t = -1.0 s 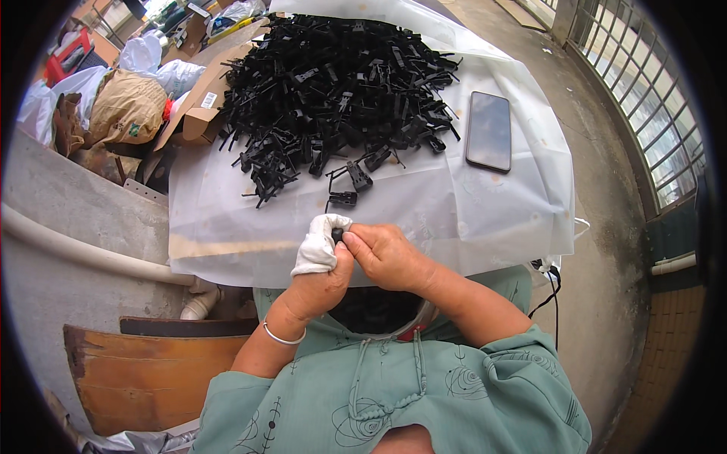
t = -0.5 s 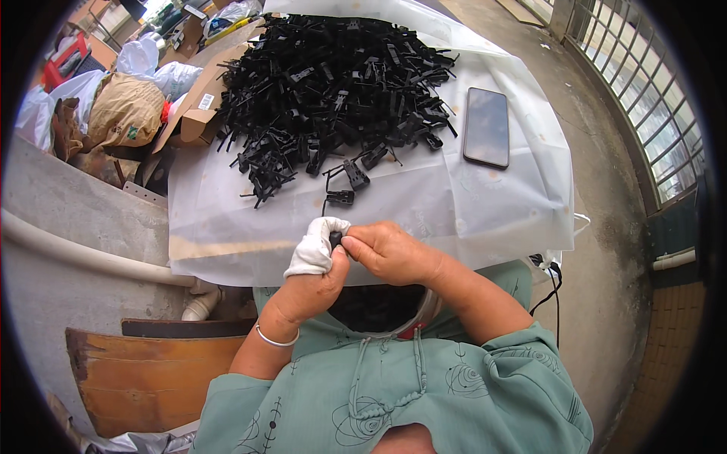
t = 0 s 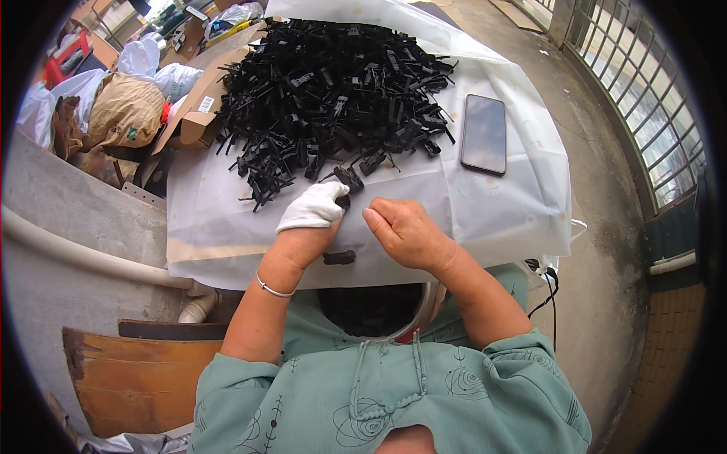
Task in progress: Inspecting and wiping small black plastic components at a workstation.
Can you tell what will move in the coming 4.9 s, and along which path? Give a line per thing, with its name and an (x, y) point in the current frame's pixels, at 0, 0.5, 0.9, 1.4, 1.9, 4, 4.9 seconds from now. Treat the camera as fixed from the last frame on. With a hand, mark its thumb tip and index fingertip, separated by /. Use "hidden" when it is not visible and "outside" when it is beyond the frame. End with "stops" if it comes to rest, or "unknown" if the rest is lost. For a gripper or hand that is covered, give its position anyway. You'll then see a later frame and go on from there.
small black plastic component: (342, 202) (347, 224) (347, 221) (346, 227) (342, 224) hidden hidden
left hand: (342, 209)/(343, 192) (341, 224)/(342, 210) (351, 235)/(348, 212) (349, 238)/(344, 216) (349, 232)/(342, 212) (325, 209)/(330, 189) (327, 224)/(343, 213)
right hand: (366, 213)/(378, 222) (345, 235)/(360, 231) (352, 229)/(358, 235) (352, 227)/(357, 240) (353, 227)/(362, 235) (371, 209)/(379, 214) (352, 226)/(342, 217)

